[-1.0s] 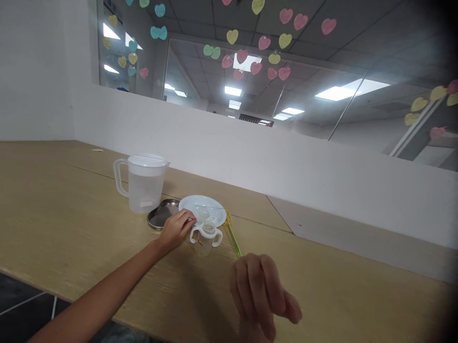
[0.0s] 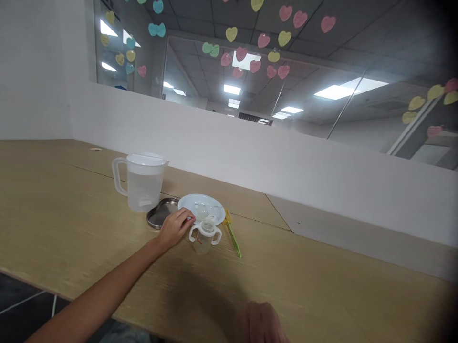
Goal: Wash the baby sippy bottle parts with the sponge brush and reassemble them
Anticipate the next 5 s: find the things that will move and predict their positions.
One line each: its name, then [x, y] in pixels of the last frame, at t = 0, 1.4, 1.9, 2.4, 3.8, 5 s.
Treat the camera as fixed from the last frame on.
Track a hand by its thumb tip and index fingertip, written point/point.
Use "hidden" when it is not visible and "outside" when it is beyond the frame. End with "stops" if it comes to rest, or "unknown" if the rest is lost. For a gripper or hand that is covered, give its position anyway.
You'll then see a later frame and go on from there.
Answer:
translucent plastic pitcher: [145, 183] [145, 183] [144, 182] [158, 176] [167, 181] hidden
left hand: [193, 219]/[194, 220] [183, 207]/[184, 207] [132, 183]/[133, 182] [144, 163]/[142, 171] [159, 163]/[155, 166] unknown

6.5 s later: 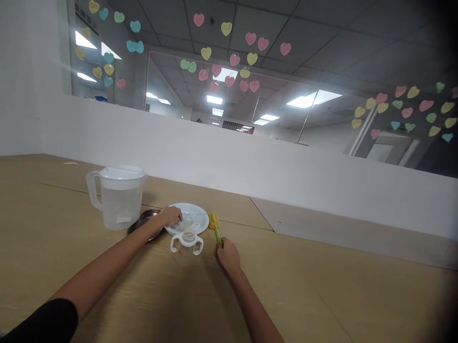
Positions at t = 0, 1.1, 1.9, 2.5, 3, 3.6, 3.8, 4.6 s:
yellow sponge brush with green handle: [217, 232] [225, 219] [213, 214] [197, 222] [206, 218] [205, 220] [204, 219] [200, 220]
clear straw with white weight: hidden hidden [177, 210] [170, 207] [172, 211] [168, 203] [169, 204] [175, 213]
left hand: [178, 220]/[182, 221] [176, 212]/[176, 211] [183, 210]/[183, 203] [182, 212]/[178, 208] [181, 208]/[177, 209] [176, 206]/[178, 202] [177, 206]/[178, 205] [183, 213]/[185, 210]
right hand: [222, 244]/[219, 245] [226, 235]/[221, 234] [218, 236]/[215, 227] [209, 243]/[204, 234] [213, 240]/[210, 233] [213, 240]/[209, 234] [213, 240]/[209, 235] [210, 241]/[206, 231]

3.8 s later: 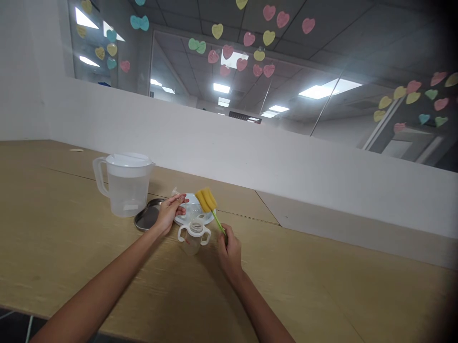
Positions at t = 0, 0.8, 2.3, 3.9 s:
clear straw with white weight: [177, 194] [183, 204] [179, 195] [153, 213]
left hand: [185, 197]/[186, 196] [191, 204]/[193, 201] [181, 198]/[183, 198] [200, 207]/[197, 203]

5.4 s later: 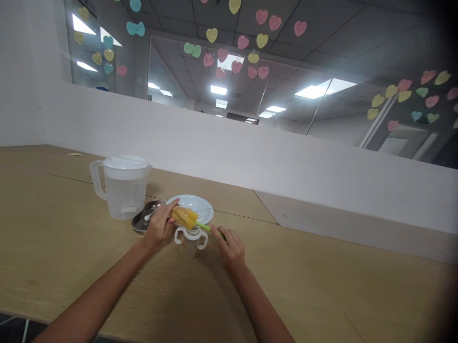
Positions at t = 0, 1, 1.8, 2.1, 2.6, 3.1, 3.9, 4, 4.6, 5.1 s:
yellow sponge brush with green handle: [196, 224] [211, 210] [209, 211] [208, 211] [209, 210] [211, 210] [208, 213] [211, 212] stops
clear bottle cap: [170, 214] [159, 209] [161, 209] [160, 208] [159, 208] [157, 208] [157, 208] [157, 208] hidden hidden
clear silicone nipple: hidden hidden hidden hidden hidden [190, 209] [186, 205] [188, 206] [159, 211] [159, 206]
left hand: [173, 219]/[178, 201] [159, 210]/[161, 203] [160, 213]/[164, 208] [160, 209]/[163, 205] [167, 204]/[171, 200] [187, 213]/[190, 212] [184, 208]/[185, 205] [182, 207]/[183, 204] [158, 215]/[159, 210] [156, 215]/[156, 212]
right hand: [222, 236]/[210, 225] [227, 230]/[220, 216] [225, 231]/[218, 219] [224, 230]/[217, 220] [225, 230]/[218, 219] [226, 229]/[220, 219] [225, 234]/[215, 220] [226, 233]/[218, 219] stops

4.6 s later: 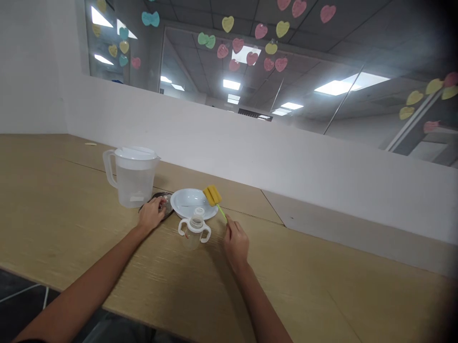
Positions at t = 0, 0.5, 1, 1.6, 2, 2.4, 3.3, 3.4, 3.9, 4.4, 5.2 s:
yellow sponge brush with green handle: [218, 205] [217, 205] [219, 204] [220, 204] [206, 214] [205, 215] [209, 210] [209, 210] [212, 208] [214, 205] [216, 203]
white screw collar ring: [199, 212] [199, 212] [199, 212] [194, 203] [190, 196] [190, 201] [183, 200] [183, 201] [185, 203] [185, 202] [163, 201]
left hand: [164, 206]/[166, 202] [162, 206]/[163, 204] [184, 197]/[186, 197] unknown
right hand: [231, 226]/[226, 215] [230, 226]/[225, 216] [233, 225]/[228, 215] [232, 226]/[228, 216] [223, 231]/[215, 222] [223, 232]/[214, 222] [226, 227]/[220, 217] [226, 227]/[220, 217] [229, 225]/[222, 215] [228, 225]/[222, 214] [230, 224]/[226, 214]

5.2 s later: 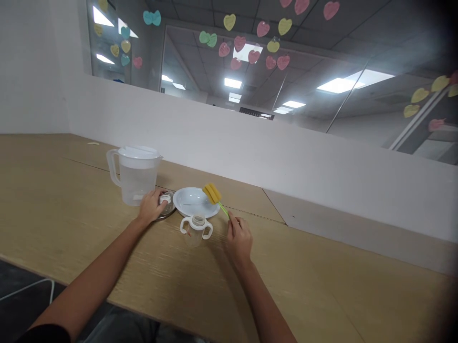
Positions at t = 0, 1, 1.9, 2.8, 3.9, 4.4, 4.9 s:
yellow sponge brush with green handle: [218, 202] [218, 204] [202, 216] [198, 214] [219, 202] [222, 202] [231, 200]
clear sippy bottle with white handles: [196, 229] [197, 232] [173, 200] [183, 206] [175, 191] [205, 234] [201, 232]
white screw collar ring: [165, 199] [165, 209] stops
left hand: [165, 199]/[165, 192] [201, 238]/[205, 217] [181, 202]/[186, 191] [190, 209]/[200, 201] [184, 196]/[171, 176] [209, 238]/[208, 209] [205, 236]/[206, 210]
right hand: [231, 222]/[227, 212] [230, 222]/[227, 213] [219, 230]/[214, 222] [214, 231]/[209, 228] [236, 218]/[231, 221] [237, 218]/[232, 220] [240, 219]/[237, 219]

